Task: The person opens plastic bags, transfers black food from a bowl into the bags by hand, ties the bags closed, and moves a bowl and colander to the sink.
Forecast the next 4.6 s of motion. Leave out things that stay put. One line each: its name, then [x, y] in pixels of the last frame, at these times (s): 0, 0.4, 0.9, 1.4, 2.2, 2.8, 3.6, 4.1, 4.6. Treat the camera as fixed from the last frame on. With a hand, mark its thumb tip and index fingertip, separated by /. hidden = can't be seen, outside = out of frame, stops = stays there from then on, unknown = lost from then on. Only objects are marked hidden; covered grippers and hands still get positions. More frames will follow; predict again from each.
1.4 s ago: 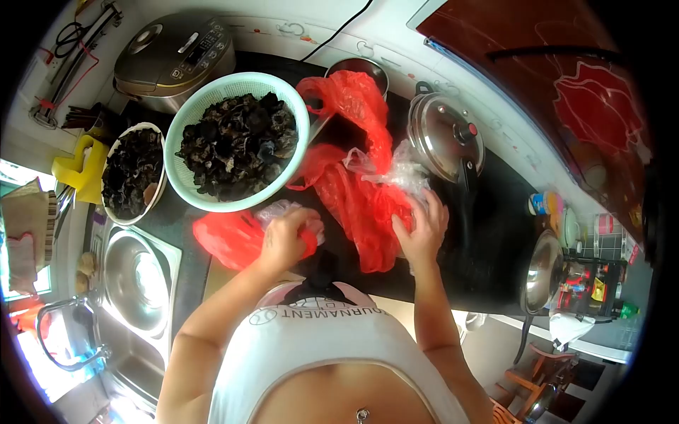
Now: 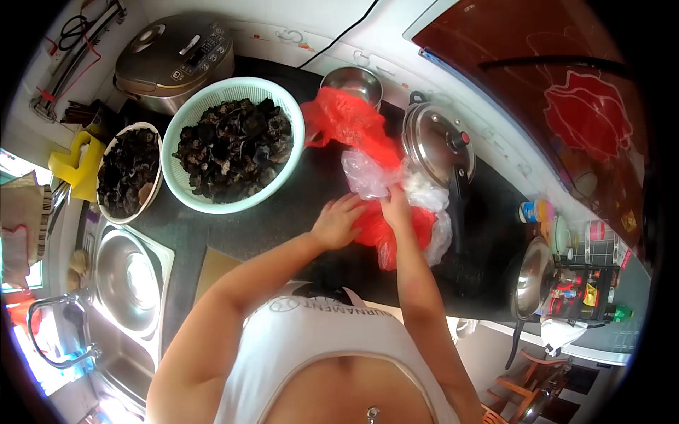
clear plastic bag with red print: [367, 175] [338, 205] [326, 205] [289, 242] [243, 257] [241, 246] [222, 233] [174, 243] [151, 227]
mint green colander of black fungus: [232, 144] [232, 144] [232, 144] [232, 144] [232, 144] [246, 139] [293, 125] stops
left hand: [359, 225]/[361, 206] [311, 230]/[318, 185] [226, 281]/[229, 271] [279, 263]/[278, 226] [223, 263]/[231, 250] [193, 162]/[208, 162] [214, 249]/[213, 249] [172, 270]/[179, 262] [175, 250]/[179, 234]
right hand: [381, 193]/[382, 186] [334, 242]/[330, 241] [368, 231]/[362, 226] [299, 277]/[296, 264] [246, 260]/[244, 247] [302, 148]/[297, 145] [235, 203]/[230, 179] [215, 229]/[204, 207] [153, 216]/[150, 207]

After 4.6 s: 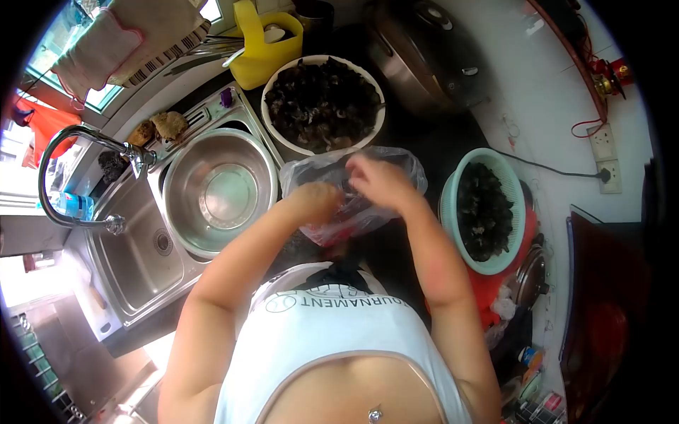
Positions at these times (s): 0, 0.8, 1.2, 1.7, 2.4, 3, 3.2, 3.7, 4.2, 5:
clear plastic bag with red print: [352, 194] [372, 190] [334, 153] [334, 153] [334, 153] [334, 153] [334, 153] [334, 153] [341, 184] [338, 185]
handful of black fungus: hidden hidden hidden hidden hidden [306, 90] [293, 88] [318, 128] [338, 187] [341, 197]
handful of black fungus: hidden hidden hidden hidden [346, 86] [350, 82] [368, 77] [390, 104] [355, 185] hidden
left hand: [330, 219]/[340, 206] [342, 214]/[351, 202] [320, 137]/[320, 126] [309, 103]/[294, 74] [309, 103]/[308, 80] [311, 100]/[309, 87] [302, 94]/[297, 83] [334, 125]/[331, 111] [329, 181]/[329, 168] [320, 145]/[327, 102]
right hand: [353, 182]/[350, 168] [359, 198]/[348, 184] [357, 128]/[354, 118] [336, 106]/[343, 73] [347, 98]/[341, 78] [349, 91]/[346, 76] [363, 84]/[361, 73] [382, 110]/[386, 91] [354, 192]/[355, 166] [353, 133]/[338, 98]

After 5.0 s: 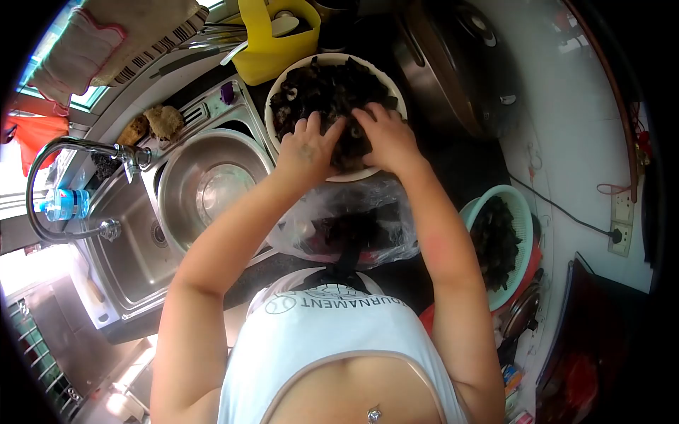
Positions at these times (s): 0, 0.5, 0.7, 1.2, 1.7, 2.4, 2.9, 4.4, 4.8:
handful of black fungus: [350, 143] [339, 144] [339, 147] [340, 141] [351, 120] [369, 236] [360, 219] [348, 226] [348, 226]
left hand: [330, 168]/[343, 119] [321, 161]/[333, 124] [321, 160]/[337, 127] [330, 156]/[335, 124] [341, 137]/[345, 104] [360, 249]/[362, 222] [325, 220]/[340, 191] [298, 149]/[303, 141] [316, 118]/[320, 108]
right hand: [368, 155]/[356, 112] [354, 162]/[346, 120] [352, 163]/[343, 125] [351, 160]/[347, 133] [351, 140]/[354, 109] [372, 257]/[369, 229] [382, 226]/[380, 201] [346, 123]/[346, 112] [351, 136]/[351, 124]

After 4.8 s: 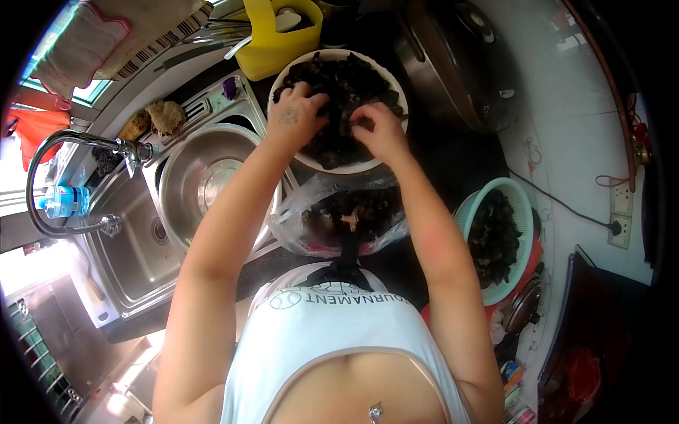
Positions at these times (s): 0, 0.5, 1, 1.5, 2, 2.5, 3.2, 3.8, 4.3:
clear plastic bag with red print: [342, 216] [342, 216] [342, 216] [342, 216] [342, 216] [366, 217] [383, 248] [384, 238] [366, 212]
handful of black fungus: hidden [321, 121] [315, 128] [324, 121] [324, 144] [358, 213] hidden hidden hidden
left hand: [319, 111]/[323, 101] [318, 122]/[320, 111] [322, 141]/[323, 118] [322, 135]/[328, 116] [337, 163]/[342, 151] [338, 228]/[349, 199] [302, 235]/[311, 214] [327, 274]/[342, 207] [307, 243]/[318, 210]
right hand: [353, 129]/[353, 117] [347, 145]/[347, 134] [358, 139]/[359, 129] [372, 142]/[374, 132] [388, 226]/[384, 216] [404, 241]/[401, 214] [452, 297]/[455, 288] [406, 156]/[406, 130] [375, 121]/[370, 99]

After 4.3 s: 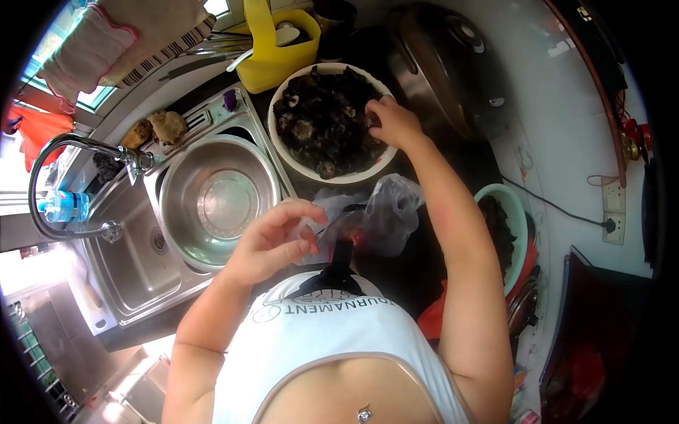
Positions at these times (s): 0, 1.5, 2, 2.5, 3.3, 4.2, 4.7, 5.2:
clear plastic bag with red print: [363, 218] [359, 218] [347, 212] [347, 212] [358, 229] [374, 244] [381, 259] [363, 251]
handful of black fungus: [372, 120] [378, 125] [349, 112] [322, 101] [356, 181] hidden hidden hidden
left hand: [307, 247]/[318, 216] [289, 225]/[303, 206] [286, 134]/[287, 119] [282, 183]/[287, 173] [308, 243]/[319, 200] [315, 281]/[328, 240] [328, 285]/[342, 246] [315, 284]/[328, 251]
right hand: [370, 133]/[365, 111] [374, 137]/[367, 123] [324, 114]/[299, 84] [336, 106]/[319, 98] [358, 201]/[355, 167] [404, 280]/[413, 265] [408, 223]/[408, 193] [353, 142]/[341, 126]

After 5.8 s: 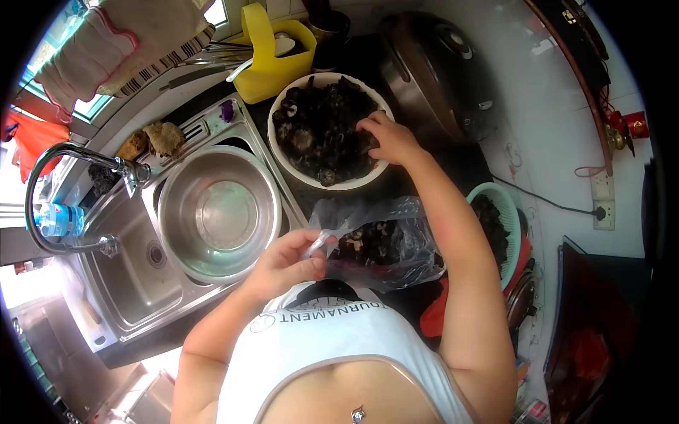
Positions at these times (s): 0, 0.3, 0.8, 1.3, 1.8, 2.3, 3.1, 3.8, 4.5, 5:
clear plastic bag with red print: [376, 244] [376, 242] [383, 244] [374, 242] [366, 231] [370, 237] [376, 241] [384, 247] [419, 266] [389, 250]
handful of black fungus: [367, 139] [374, 134] [357, 242] hidden hidden hidden hidden hidden hidden hidden
handful of black fungus: hidden hidden hidden hidden [333, 99] [354, 105] [365, 100] [412, 243] hidden hidden
left hand: [321, 264]/[331, 239] [322, 265]/[331, 236] [329, 262]/[337, 218] [333, 272]/[346, 229] [323, 254]/[337, 217] [323, 260]/[336, 223] [324, 260]/[334, 223] [332, 269]/[340, 237] [393, 314]/[421, 247] [450, 259]/[464, 224]
right hand: [374, 152]/[363, 131] [373, 145]/[367, 129] [373, 263]/[353, 246] [337, 120]/[328, 88] [340, 114]/[332, 93] [358, 117]/[349, 104] [360, 109]/[352, 103] [415, 255]/[412, 229] [463, 278]/[469, 273] [389, 256]/[406, 220]

